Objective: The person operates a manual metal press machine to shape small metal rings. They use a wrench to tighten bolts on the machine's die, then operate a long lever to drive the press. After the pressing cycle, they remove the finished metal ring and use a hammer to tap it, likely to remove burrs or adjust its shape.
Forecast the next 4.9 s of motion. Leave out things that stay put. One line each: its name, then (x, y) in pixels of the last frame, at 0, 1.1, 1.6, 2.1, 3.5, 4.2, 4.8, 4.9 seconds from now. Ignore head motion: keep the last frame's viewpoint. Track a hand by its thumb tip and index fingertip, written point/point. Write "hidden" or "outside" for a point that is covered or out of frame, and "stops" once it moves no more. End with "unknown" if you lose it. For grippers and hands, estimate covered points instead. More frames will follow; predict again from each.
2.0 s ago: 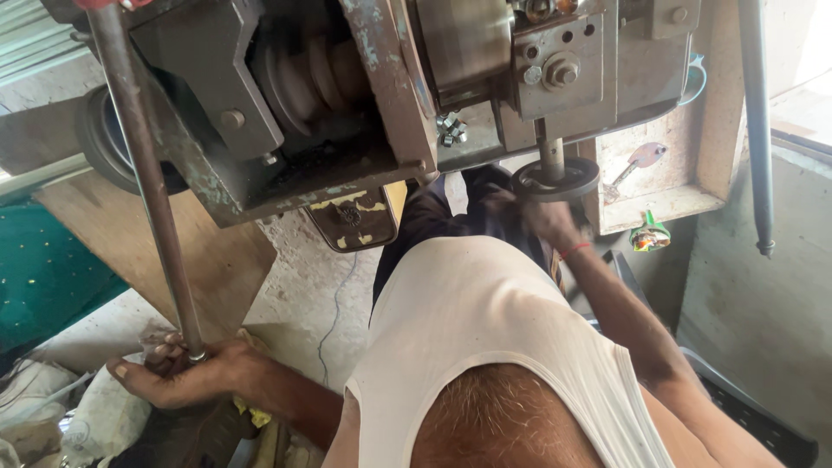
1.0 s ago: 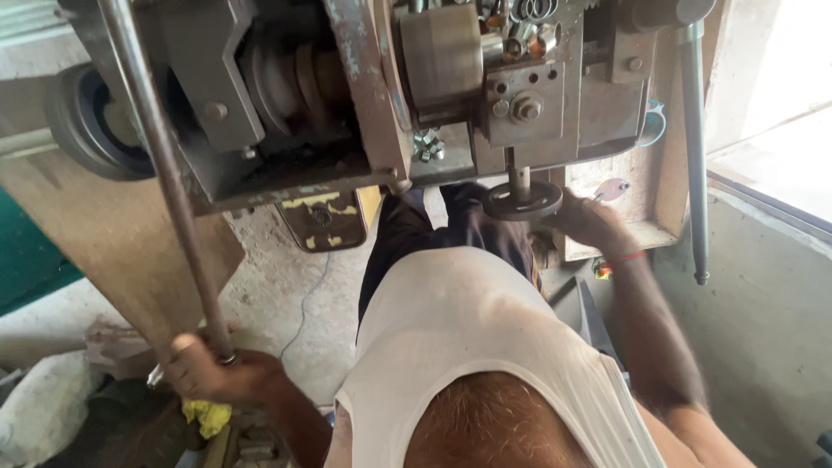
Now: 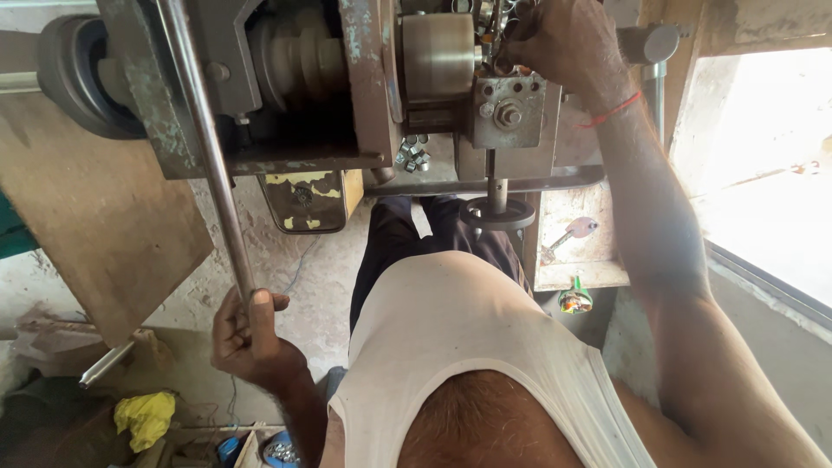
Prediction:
long steel lever with knob: (208, 143) (234, 205) stops
small metal ring: (485, 55) (491, 209) (487, 261) (483, 255) (400, 248) (385, 248) (422, 231) (426, 232)
red-orange plastic handle tool: hidden (555, 195) (555, 195) (555, 195) (555, 195) (568, 220) (580, 243) (590, 266)
left hand: (261, 296)/(250, 282) (420, 314)/(382, 287) (501, 289)/(491, 261) (481, 280)/(483, 241) (405, 261)/(407, 247) (388, 251)/(400, 257) (410, 238)/(414, 238) (411, 239)/(417, 237)
right hand: (512, 49)/(523, 38) (521, 211)/(505, 200) (519, 248)/(511, 244) (503, 276)/(528, 237) (514, 181)/(517, 178) (514, 143)/(517, 151) (576, 231)/(578, 228) (584, 248)/(588, 239)

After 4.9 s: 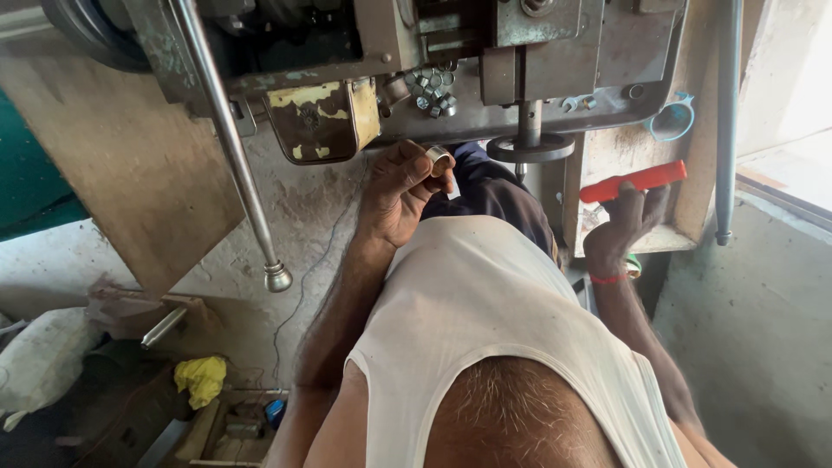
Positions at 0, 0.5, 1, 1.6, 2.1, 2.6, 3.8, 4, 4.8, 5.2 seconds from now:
small metal ring: (438, 157) (454, 169) (464, 183) (468, 170) (464, 164) (479, 164) (464, 186) (463, 189) (465, 179) (460, 151)
red-orange plastic handle tool: (633, 182) (527, 215) (509, 236) (516, 218) (510, 205) (520, 183) (499, 187) (500, 188) (509, 185) (507, 174)
left hand: (418, 163)/(427, 161) (474, 191)/(465, 143) (476, 200)/(423, 118) (469, 184)/(470, 151) (466, 178)/(468, 149) (485, 206)/(463, 127) (477, 214)/(477, 160) (475, 212)/(475, 169) (470, 202)/(462, 161) (448, 169)/(458, 138)
right hand: (629, 184)/(634, 174) (550, 190)/(554, 157) (519, 208)/(525, 174) (517, 197)/(524, 168) (506, 198)/(518, 167) (512, 194)/(522, 152) (496, 204)/(493, 161) (495, 203)/(490, 170) (514, 194)/(511, 164) (505, 185)/(517, 155)

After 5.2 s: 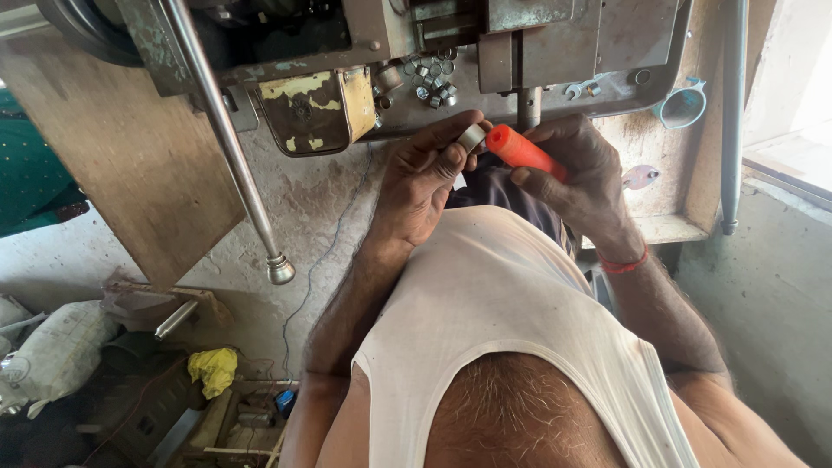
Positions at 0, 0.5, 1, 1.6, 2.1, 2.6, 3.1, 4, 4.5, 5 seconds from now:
small metal ring: (471, 138) (477, 139) (475, 145) (471, 146) (482, 143) (482, 146) (475, 151) (500, 155) (504, 156) (485, 176)
red-orange plastic handle tool: (526, 153) (526, 149) (523, 154) (518, 155) (527, 157) (523, 159) (517, 161) (503, 156) (502, 162) (510, 179)
left hand: (458, 156)/(469, 123) (479, 160)/(482, 120) (487, 157)/(485, 129) (480, 158)/(479, 127) (493, 174)/(496, 124) (491, 157)/(491, 129) (483, 166)/(486, 136) (508, 176)/(485, 94) (511, 178)/(484, 93) (492, 194)/(488, 164)
right hand: (519, 173)/(532, 140) (507, 168)/(531, 137) (505, 172)/(523, 146) (505, 168)/(514, 144) (503, 174)/(521, 141) (498, 171)/(513, 135) (492, 175)/(509, 141) (489, 166)/(500, 129) (488, 179)/(486, 137) (501, 195)/(505, 168)

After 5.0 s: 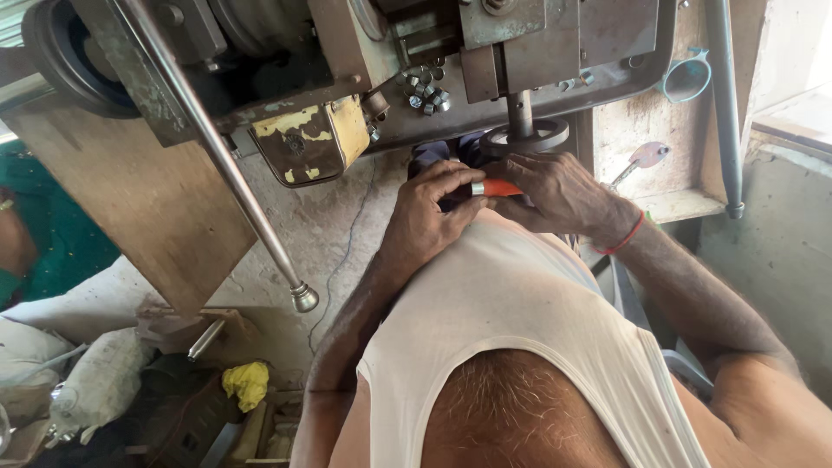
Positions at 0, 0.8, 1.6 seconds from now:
left hand: (486, 206)/(480, 176) (485, 214)/(478, 188) (501, 220)/(486, 172)

